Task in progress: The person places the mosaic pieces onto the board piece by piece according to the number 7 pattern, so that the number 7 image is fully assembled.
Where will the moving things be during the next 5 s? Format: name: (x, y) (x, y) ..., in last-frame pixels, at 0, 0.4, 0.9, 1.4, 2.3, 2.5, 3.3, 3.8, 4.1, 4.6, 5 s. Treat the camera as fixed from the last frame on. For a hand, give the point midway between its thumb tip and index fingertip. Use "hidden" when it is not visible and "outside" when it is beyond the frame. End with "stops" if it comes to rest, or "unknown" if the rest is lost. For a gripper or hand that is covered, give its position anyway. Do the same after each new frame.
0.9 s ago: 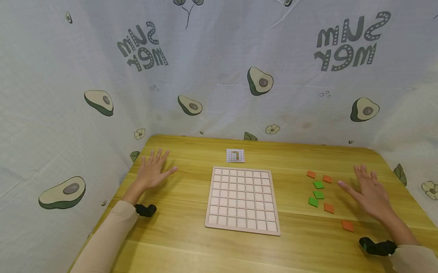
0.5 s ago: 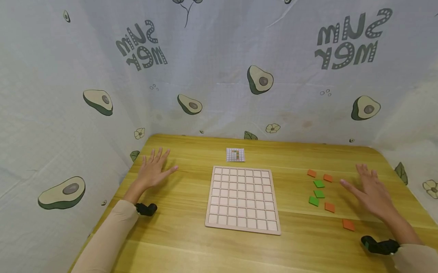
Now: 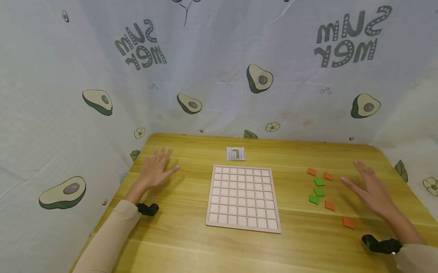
orange square mosaic tile: (330, 206) (330, 206) (330, 206) (330, 206) (329, 204) (329, 205) (325, 190) (311, 181) (303, 178) (289, 175) (273, 171)
right hand: (361, 171) (355, 173) (351, 185) (347, 199) (340, 207) (340, 208) (336, 194) (321, 184) (313, 181) (298, 177) (282, 174)

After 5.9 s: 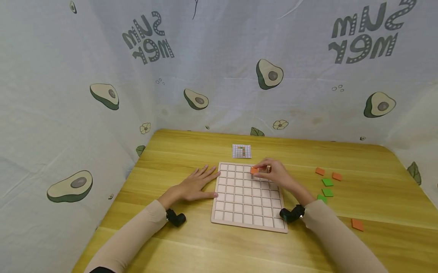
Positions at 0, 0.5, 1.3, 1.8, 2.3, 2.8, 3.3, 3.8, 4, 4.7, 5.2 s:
orange square mosaic tile: (254, 171) (244, 172) (240, 174) stops
right hand: (262, 173) (252, 174) (248, 176) (247, 177) (255, 173) (280, 172) (307, 180) (324, 187) (329, 190) (337, 202) (337, 204)

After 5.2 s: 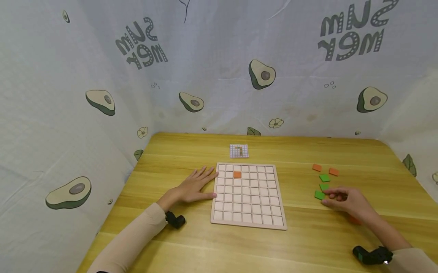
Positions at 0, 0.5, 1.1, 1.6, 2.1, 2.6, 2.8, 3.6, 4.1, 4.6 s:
green square mosaic tile: (320, 196) (319, 195) (320, 194) (319, 188) (310, 181) (301, 174) (295, 172) (274, 168) (258, 169) (249, 171)
right hand: (333, 199) (333, 200) (334, 198) (331, 191) (323, 183) (312, 176) (307, 174) (286, 170) (270, 171) (260, 174)

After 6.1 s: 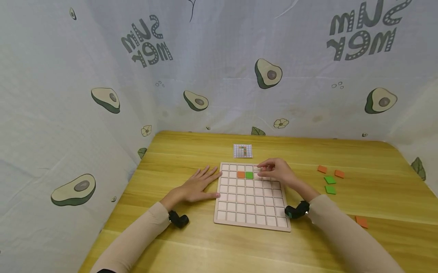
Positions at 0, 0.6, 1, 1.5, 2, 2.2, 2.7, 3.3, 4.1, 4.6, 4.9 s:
orange square mosaic tile: (322, 169) (322, 169) (322, 169) (322, 169) (322, 169) (322, 169) (322, 169) (324, 166) (316, 164) (304, 162) (293, 162)
right hand: (267, 172) (300, 166) (318, 163) (331, 163) (334, 166) (334, 168) (334, 170) (336, 168) (329, 165) (315, 165) (305, 165)

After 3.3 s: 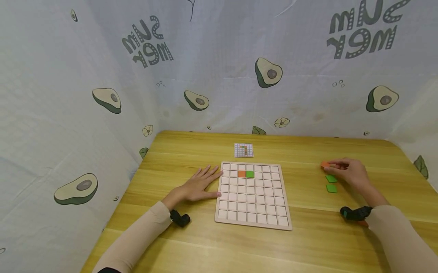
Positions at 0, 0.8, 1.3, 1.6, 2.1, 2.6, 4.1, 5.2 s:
orange square mosaic tile: (325, 165) (317, 163) (304, 161) (293, 161) (279, 163) (267, 169) (258, 175) (259, 175)
right hand: (337, 167) (330, 164) (316, 164) (306, 164) (290, 165) (277, 172) (268, 177) (284, 172)

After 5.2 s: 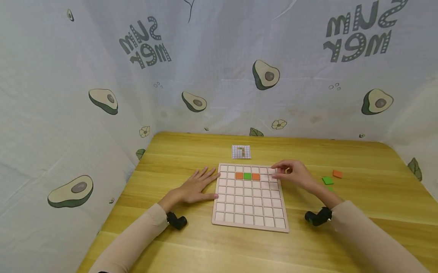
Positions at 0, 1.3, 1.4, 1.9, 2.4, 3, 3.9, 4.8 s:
green square mosaic tile: (327, 190) (327, 190) (327, 190) (328, 189) (328, 190) (328, 190) (316, 175) (283, 169)
right hand: (281, 173) (334, 186) (337, 188) (341, 190) (340, 192) (340, 193) (328, 177) (295, 171)

